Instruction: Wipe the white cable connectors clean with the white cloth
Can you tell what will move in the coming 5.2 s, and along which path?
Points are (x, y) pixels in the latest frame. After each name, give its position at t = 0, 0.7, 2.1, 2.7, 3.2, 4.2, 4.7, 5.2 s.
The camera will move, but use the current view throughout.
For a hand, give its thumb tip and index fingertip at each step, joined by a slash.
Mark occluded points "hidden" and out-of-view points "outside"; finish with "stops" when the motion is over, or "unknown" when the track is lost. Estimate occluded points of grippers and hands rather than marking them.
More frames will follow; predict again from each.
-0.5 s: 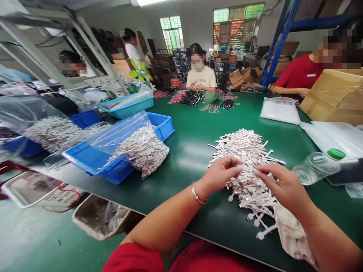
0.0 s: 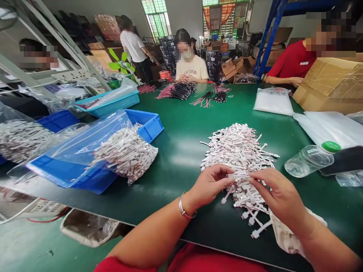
small bunch of white cable connectors: (240, 176) (232, 181) (237, 180) (236, 177) (237, 178) (215, 175) (226, 177) (236, 185)
left hand: (237, 181)/(234, 174) (227, 168)/(223, 175) (233, 174)/(229, 181) (233, 177)/(231, 175) (233, 180)/(234, 179) (220, 158)/(216, 173) (228, 179)/(227, 176) (237, 188)/(234, 188)
right hand: (253, 182)/(248, 177) (240, 192)/(237, 193) (243, 186)/(240, 190) (244, 177)/(242, 177) (246, 179)/(241, 176) (239, 184)/(237, 185) (246, 175)/(242, 173) (241, 187)/(235, 186)

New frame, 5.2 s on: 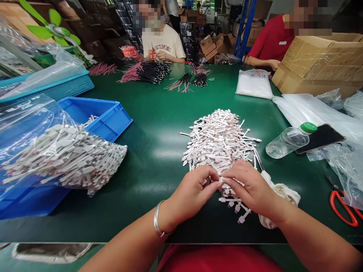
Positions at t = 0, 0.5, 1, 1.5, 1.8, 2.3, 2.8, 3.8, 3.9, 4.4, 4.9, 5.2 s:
small bunch of white cable connectors: (220, 179) (219, 180) (208, 173) (221, 175) (222, 175) (198, 182) (192, 181) (215, 172) (216, 173) (220, 175) (201, 183) (201, 186)
left hand: (221, 182)/(218, 182) (221, 174)/(216, 182) (210, 167)/(203, 179) (218, 179)/(219, 174) (218, 172)/(214, 182) (206, 159)/(202, 169) (203, 155)/(198, 159) (215, 173)/(213, 170) (216, 174)/(214, 171) (218, 177)/(218, 174) (216, 169)/(210, 178) (217, 167)/(209, 177)
right hand: (225, 180)/(219, 181) (223, 178)/(224, 185) (223, 178)/(223, 186) (229, 180)/(225, 175) (235, 176)/(233, 179) (217, 198)/(217, 200) (224, 173)/(225, 177) (232, 173)/(236, 179) (233, 169)/(234, 175) (233, 174)/(235, 182) (235, 174)/(236, 188) (229, 180)/(235, 198)

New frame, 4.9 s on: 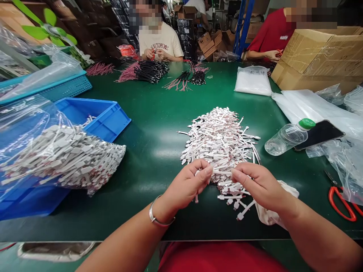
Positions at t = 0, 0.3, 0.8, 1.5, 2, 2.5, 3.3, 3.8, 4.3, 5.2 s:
white cloth: (275, 206) (275, 206) (275, 206) (275, 206) (275, 206) (275, 206) (275, 206) (277, 207) (284, 203) (284, 203)
small bunch of white cable connectors: (199, 181) (199, 184) (205, 185) (198, 182) (201, 195) outside hidden hidden hidden hidden
left hand: (213, 167)/(208, 176) (214, 165)/(207, 175) (216, 165)/(210, 173) (198, 155)/(198, 156) (207, 165)/(206, 167) outside (64, 103)/(48, 108) (187, 145)/(185, 143) (190, 144)/(186, 145) (187, 143)/(183, 141)
right hand: (232, 172)/(234, 185) (227, 178)/(233, 195) (215, 194)/(221, 210) (214, 208)/(224, 216) (206, 207)/(209, 220) (210, 216)/(203, 210) (215, 225)/(211, 222) (273, 185)/(279, 193) (297, 125)/(336, 124) (297, 141)/(334, 133)

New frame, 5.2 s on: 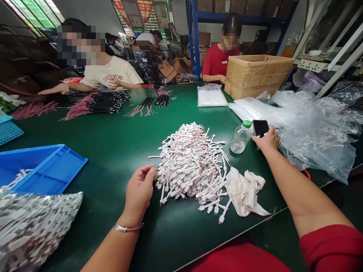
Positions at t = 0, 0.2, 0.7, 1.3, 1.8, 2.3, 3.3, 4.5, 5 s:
black smartphone: (261, 129) (252, 134) (177, 180) (169, 173) (170, 175) (172, 175) (174, 176) (205, 184) (203, 183)
left hand: (156, 167)/(154, 166) (159, 173)/(157, 168) (210, 213)/(208, 180) (198, 217)/(201, 180) (199, 218)/(203, 182) (198, 218)/(202, 182) (199, 217)/(203, 183) (209, 231)/(215, 193) (208, 231)/(214, 194)

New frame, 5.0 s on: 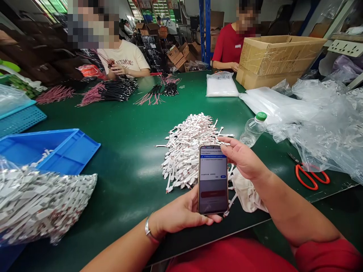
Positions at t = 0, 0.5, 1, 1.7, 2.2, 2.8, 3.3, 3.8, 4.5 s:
black smartphone: (213, 180) (207, 173) (206, 173) (193, 166) (189, 165) stops
left hand: (213, 225)/(221, 187) (209, 217)/(214, 181) (208, 217)/(213, 182) (196, 206)/(202, 174) (195, 205)/(200, 170) stops
right hand: (219, 147)/(217, 139) (213, 168)/(209, 144) (213, 164)/(209, 144) (211, 195)/(199, 166) (205, 199)/(193, 176) stops

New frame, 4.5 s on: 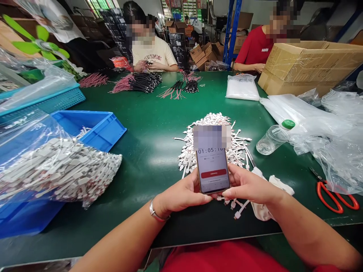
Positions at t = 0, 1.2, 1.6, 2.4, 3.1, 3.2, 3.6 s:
black smartphone: (212, 161) (312, 139) (306, 136) stops
red-handled scissors: (331, 193) (331, 193) (331, 193) (331, 193) (325, 188) (321, 186) (320, 181)
left hand: (213, 201)/(220, 168) (216, 185)/(215, 159) (215, 184)/(214, 160) (215, 185)/(216, 163) (216, 182)/(213, 162) stops
right hand: (223, 197)/(212, 173) (305, 158)/(306, 150) (294, 154)/(299, 150) (282, 169)/(282, 167) (320, 190)/(317, 189) (319, 188)/(315, 188) (315, 184)/(311, 182)

